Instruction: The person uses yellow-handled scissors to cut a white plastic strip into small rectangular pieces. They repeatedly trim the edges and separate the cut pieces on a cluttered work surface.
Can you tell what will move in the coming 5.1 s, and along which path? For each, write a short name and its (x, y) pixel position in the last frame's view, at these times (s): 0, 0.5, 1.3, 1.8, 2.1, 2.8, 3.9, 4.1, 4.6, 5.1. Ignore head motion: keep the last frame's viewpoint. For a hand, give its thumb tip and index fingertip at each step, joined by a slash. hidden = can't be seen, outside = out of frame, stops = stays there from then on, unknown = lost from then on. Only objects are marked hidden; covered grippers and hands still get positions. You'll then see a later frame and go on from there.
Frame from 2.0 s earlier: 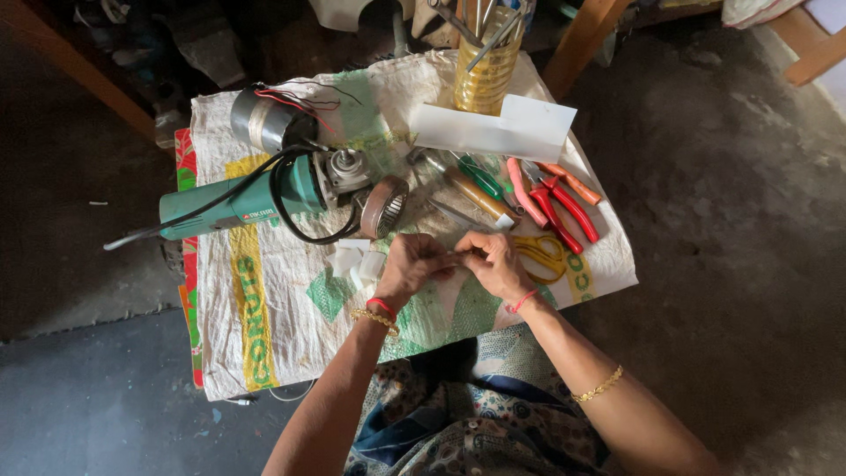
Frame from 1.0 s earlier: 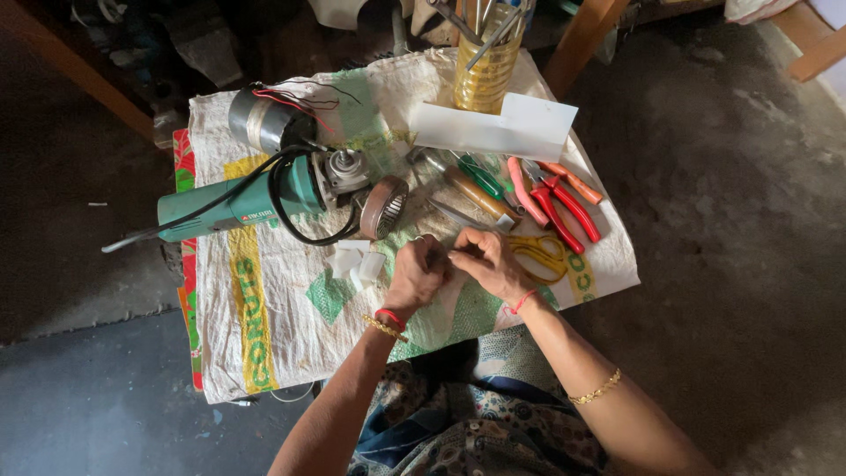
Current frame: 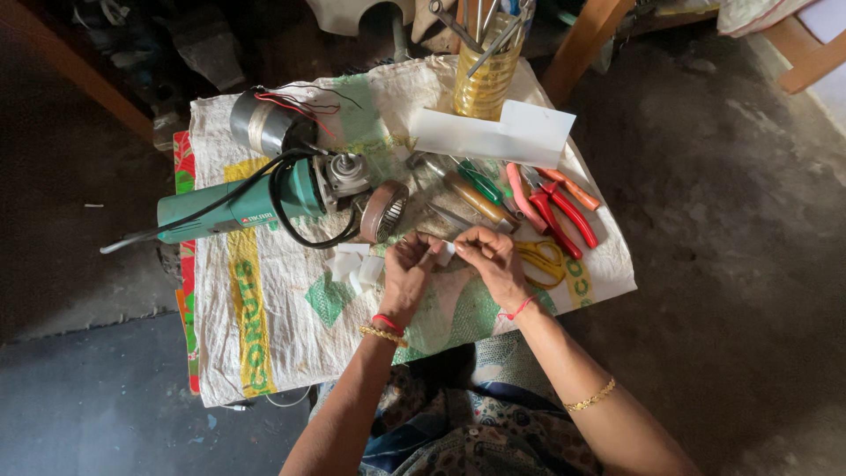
yellow-handled scissors: (521, 249) (521, 249) (521, 249) (521, 249) (522, 246) (569, 259) (555, 260) (550, 260) (548, 259) (542, 256)
small white plastic piece: (447, 250) (447, 253) hidden hidden hidden (445, 256) (436, 236) stops
left hand: (442, 245)/(442, 247) (442, 249)/(443, 249) (441, 247)/(437, 249) (442, 241)/(438, 245) (446, 255)/(448, 246) (478, 298)/(459, 267) (443, 275)/(448, 249) stops
right hand: (459, 247)/(457, 247) (456, 262)/(455, 260) (459, 254)/(457, 249) (467, 257)/(463, 231) (469, 234)/(472, 226) (507, 247)/(500, 245) (491, 242)/(485, 239) (481, 244)/(483, 244) stops

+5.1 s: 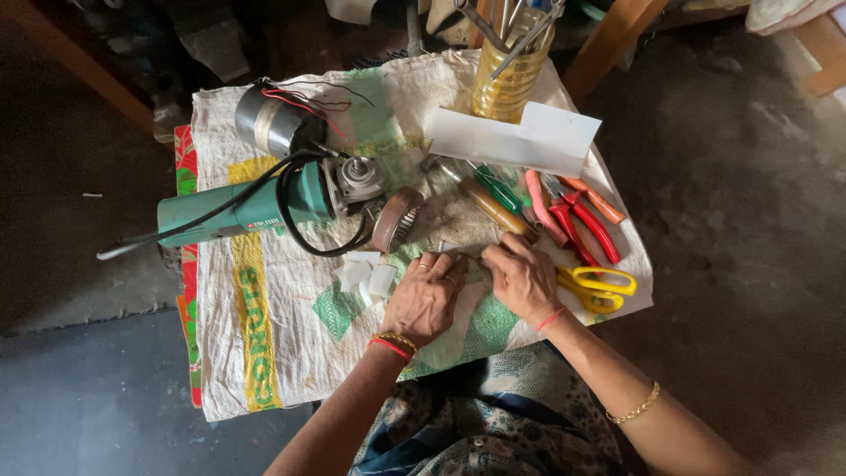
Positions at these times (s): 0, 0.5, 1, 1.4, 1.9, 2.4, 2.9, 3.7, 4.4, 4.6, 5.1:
yellow-handled scissors: (563, 276) (563, 276) (560, 276) (554, 277) (562, 272) (555, 282) (553, 288) (561, 275) (554, 291) stops
left hand: (454, 291)/(463, 264) (454, 293)/(466, 266) (455, 289)/(463, 267) (454, 288)/(462, 259) (452, 290)/(459, 256) (454, 287)/(461, 256) (457, 287)/(465, 260) (456, 286)/(459, 261) (459, 284)/(462, 257) (458, 283)/(463, 259) (451, 261)/(450, 250)
right hand: (495, 261)/(491, 258) (497, 260)/(494, 260) (494, 263)/(491, 256) (490, 261)/(488, 252) (480, 246)/(486, 244) (488, 257)/(488, 250) (483, 263)/(485, 251) (491, 262)/(492, 257) (482, 264)/(486, 253) (480, 261)/(485, 249) (499, 248)/(495, 227)

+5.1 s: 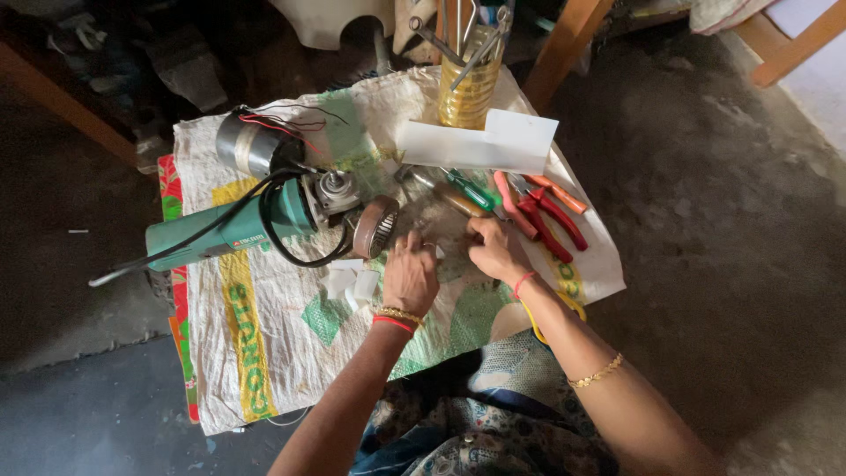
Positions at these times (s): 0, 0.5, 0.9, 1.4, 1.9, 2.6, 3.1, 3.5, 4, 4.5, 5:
yellow-handled scissors: (529, 287) (544, 277) (537, 281) (530, 276) (526, 275) (521, 287) (519, 291) (516, 295) (516, 297) (536, 247) (527, 262)
left hand: (431, 260)/(428, 250) (455, 286)/(441, 291) (473, 296)/(454, 292) (454, 292)/(431, 284) (453, 293)/(432, 284) (444, 302)/(435, 291) (441, 306)/(431, 297) (443, 309)/(432, 297) (445, 306)/(436, 293) (457, 293)/(437, 284) (456, 292)/(436, 279)
right hand: (475, 244)/(469, 225) (457, 244)/(476, 245) (453, 248)/(471, 248) (456, 254)/(455, 252) (456, 258)/(453, 252) (455, 273)/(454, 261) (451, 264)/(450, 257) (451, 267)/(452, 257) (449, 263)/(454, 257) (460, 249)/(466, 249) (458, 255)/(449, 256)

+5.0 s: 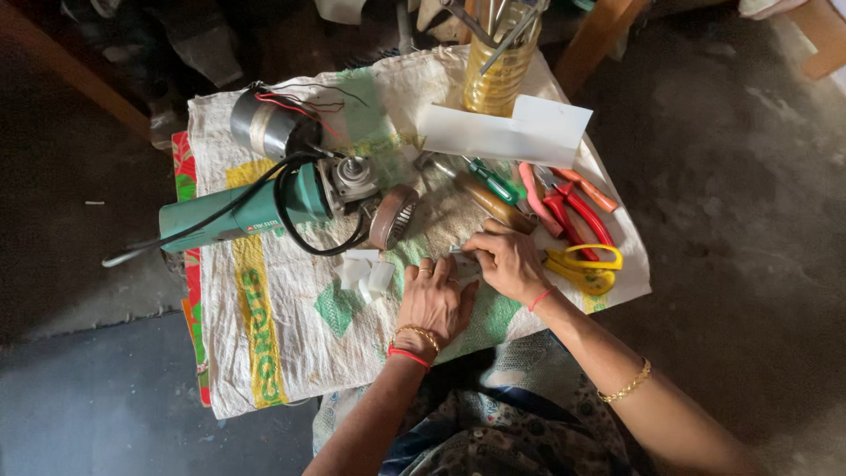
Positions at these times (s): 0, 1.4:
yellow-handled scissors: (551, 260) (532, 248)
left hand: (474, 287)/(453, 272) (433, 257)/(435, 238)
right hand: (478, 249)/(469, 249) (481, 233)/(459, 219)

